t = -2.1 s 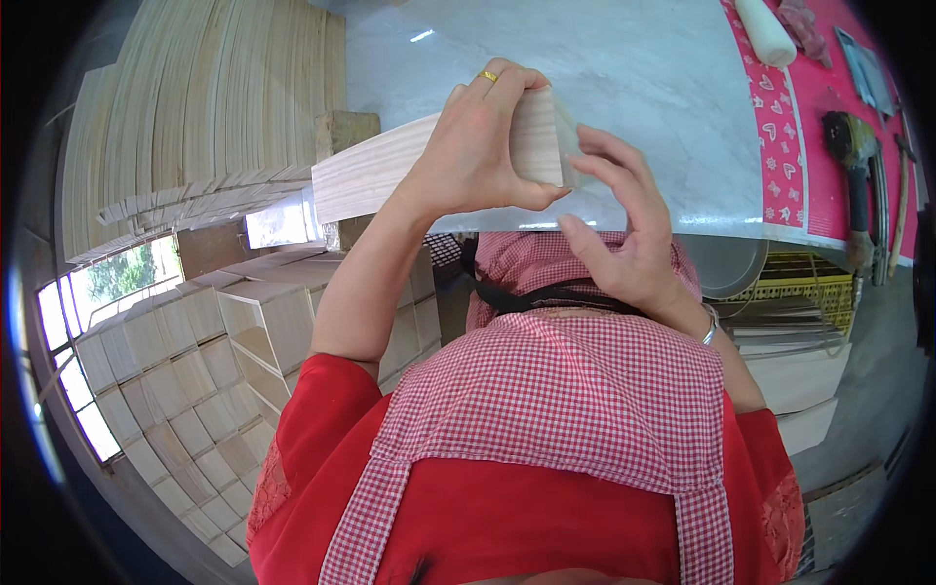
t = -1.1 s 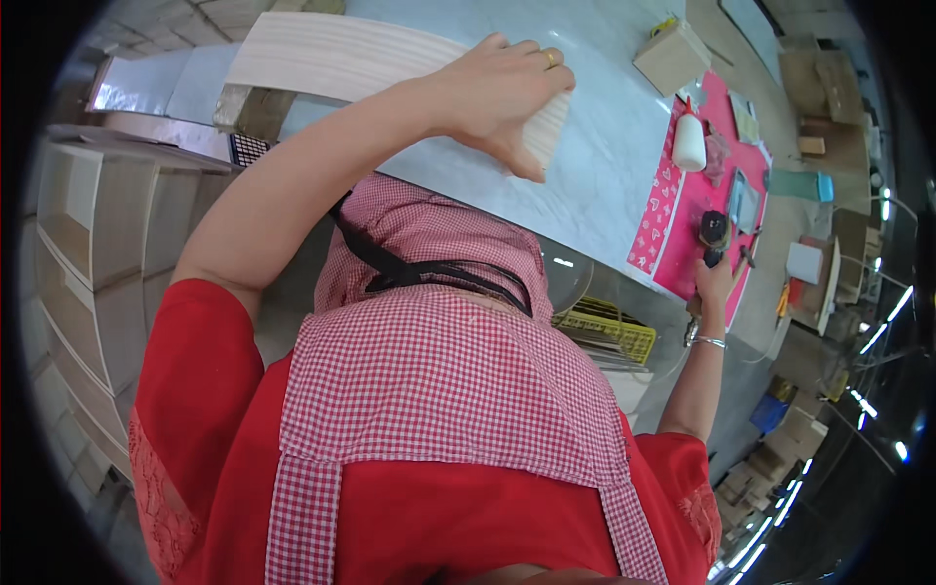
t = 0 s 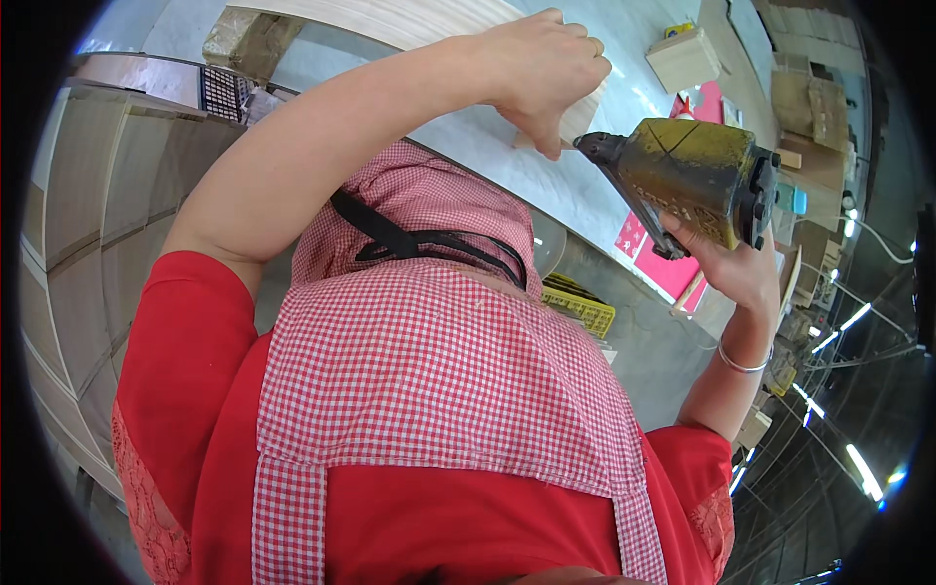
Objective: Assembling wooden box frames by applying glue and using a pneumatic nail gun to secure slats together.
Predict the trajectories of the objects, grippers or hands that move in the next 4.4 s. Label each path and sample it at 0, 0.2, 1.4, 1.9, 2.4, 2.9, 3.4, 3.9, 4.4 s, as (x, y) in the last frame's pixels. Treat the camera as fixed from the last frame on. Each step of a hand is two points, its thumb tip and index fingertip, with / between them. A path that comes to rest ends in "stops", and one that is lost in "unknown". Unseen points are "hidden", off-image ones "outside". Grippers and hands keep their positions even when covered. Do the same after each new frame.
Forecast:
long wooden slat: (431, 23) (434, 24) (418, 34) (426, 21) (623, 6) (502, 70) stops
small wooden end panel: (686, 63) (686, 63) (686, 63) (686, 63) (686, 63) (686, 63) (693, 74) (686, 168) (660, 195)
pneumatic nail gun: (687, 183) (689, 180) (708, 114) (734, 147) (685, 237) stops
left hand: (537, 139)/(583, 73) (548, 143)/(591, 71) (540, 148)/(559, 61) (543, 121)/(556, 36) outside (425, 57)/(428, 56) (420, 138)/(427, 144) (660, 158)/(651, 127) (605, 208)/(629, 179)
right hand: (665, 225)/(678, 184) (669, 225)/(683, 188) (690, 147)/(698, 120) (704, 169)/(714, 153) (665, 256)/(693, 245) (673, 108)/(716, 134) (661, 60)/(696, 96) (683, 192)/(664, 151) (615, 189)/(632, 166)

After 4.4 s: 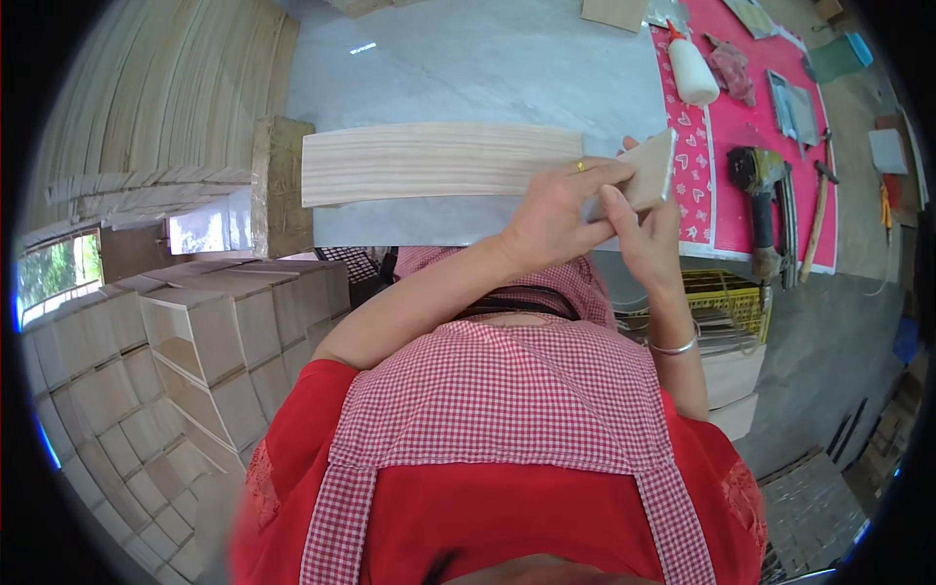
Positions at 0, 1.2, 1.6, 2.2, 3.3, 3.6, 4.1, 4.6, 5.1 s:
long wooden slat: (442, 161) (422, 150) (422, 150) (423, 152) (426, 152) (424, 150) (426, 148) (426, 155) (426, 161)
small wooden end panel: (643, 173) (571, 156) (572, 159) (578, 158) (578, 158) (577, 157) (596, 165) hidden hidden
left hand: (618, 214)/(622, 169) (558, 200)/(566, 104) (559, 201)/(568, 105) (557, 201)/(566, 107) stops
right hand: (614, 189)/(631, 149) (546, 193)/(576, 132) (546, 194)/(576, 133) unknown

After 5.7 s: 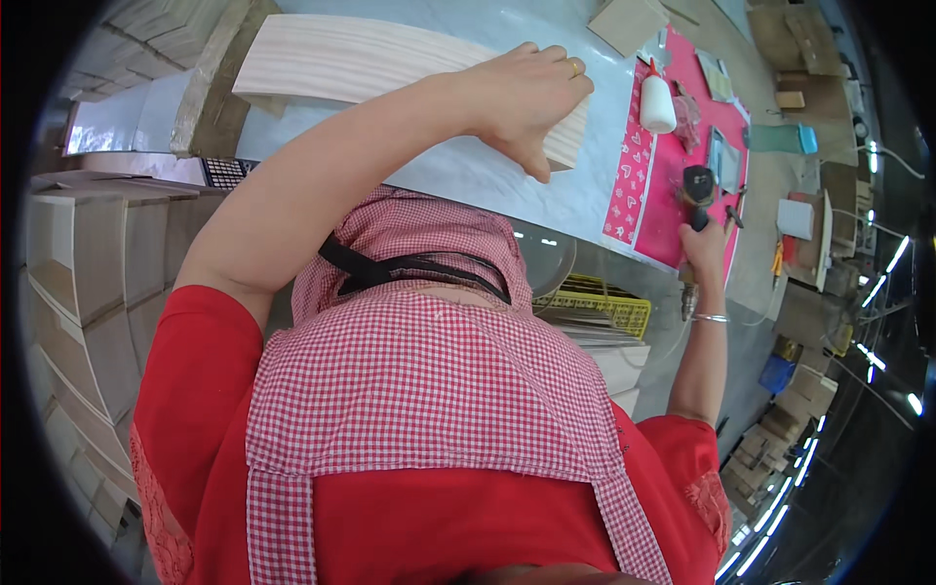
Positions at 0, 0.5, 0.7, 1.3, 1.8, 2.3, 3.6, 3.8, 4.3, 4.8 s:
long wooden slat: (409, 70) (401, 68) (396, 67) (398, 69) (399, 68) (399, 69) (439, 111) (422, 118) (429, 89) (429, 89)
small wooden end panel: (269, 105) (259, 109) (258, 111) (257, 109) (256, 104) (259, 102) (288, 84) (270, 94) (286, 42) (286, 42)
small wooden end panel: hidden (514, 167) (511, 168) (512, 166) hidden hidden (596, 117) (578, 124) (582, 118) (586, 111)
pneumatic nail gun: (699, 195) (688, 194) (680, 185) (670, 166) (685, 112) (681, 107) (686, 210) stops
white glue bottle with red nozzle: (657, 101) (657, 101) (657, 101) (657, 101) (657, 101) hidden (657, 98) (654, 93) (593, 107) (401, 87)
left hand: (543, 159)/(577, 88) (541, 153)/(578, 88) (541, 152)/(580, 88) (551, 154)/(567, 77) (552, 170)/(538, 90) (550, 169)/(537, 91) (478, 154)/(482, 97) (468, 163)/(476, 102) (517, 155)/(521, 95) (512, 153)/(521, 93)
right hand: (683, 224)/(697, 218) (681, 237)/(694, 205) (677, 235)/(686, 192) (674, 214)/(689, 173) (680, 155)/(692, 127) (679, 148)/(681, 117) (641, 110)/(678, 115) (643, 94)/(669, 111) (634, 118)/(638, 101) (415, 117)/(473, 42)

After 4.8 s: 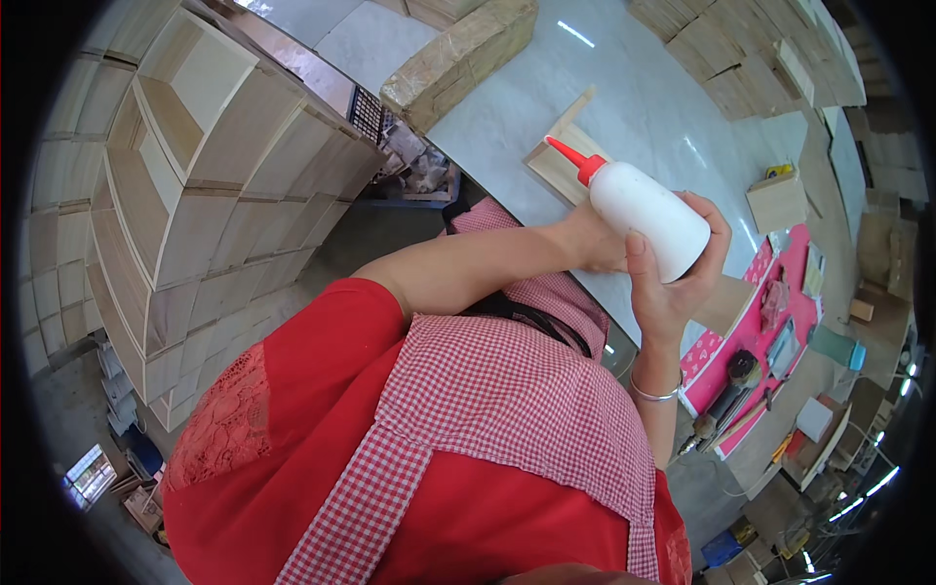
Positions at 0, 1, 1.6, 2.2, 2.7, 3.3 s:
white glue bottle with red nozzle: (643, 214) (681, 155) (769, 374) (765, 367) (779, 337) (762, 273)
left hand: (644, 275)/(675, 230) (641, 275)/(665, 212) (602, 220)/(633, 170) (600, 222)/(631, 168) (597, 224)/(630, 172) (622, 213)/(659, 161)
right hand: (628, 233)/(691, 197) (678, 158)/(722, 146) (774, 389)/(782, 375) (751, 367)/(775, 357) (762, 336)/(785, 336) (751, 266)/(758, 286)

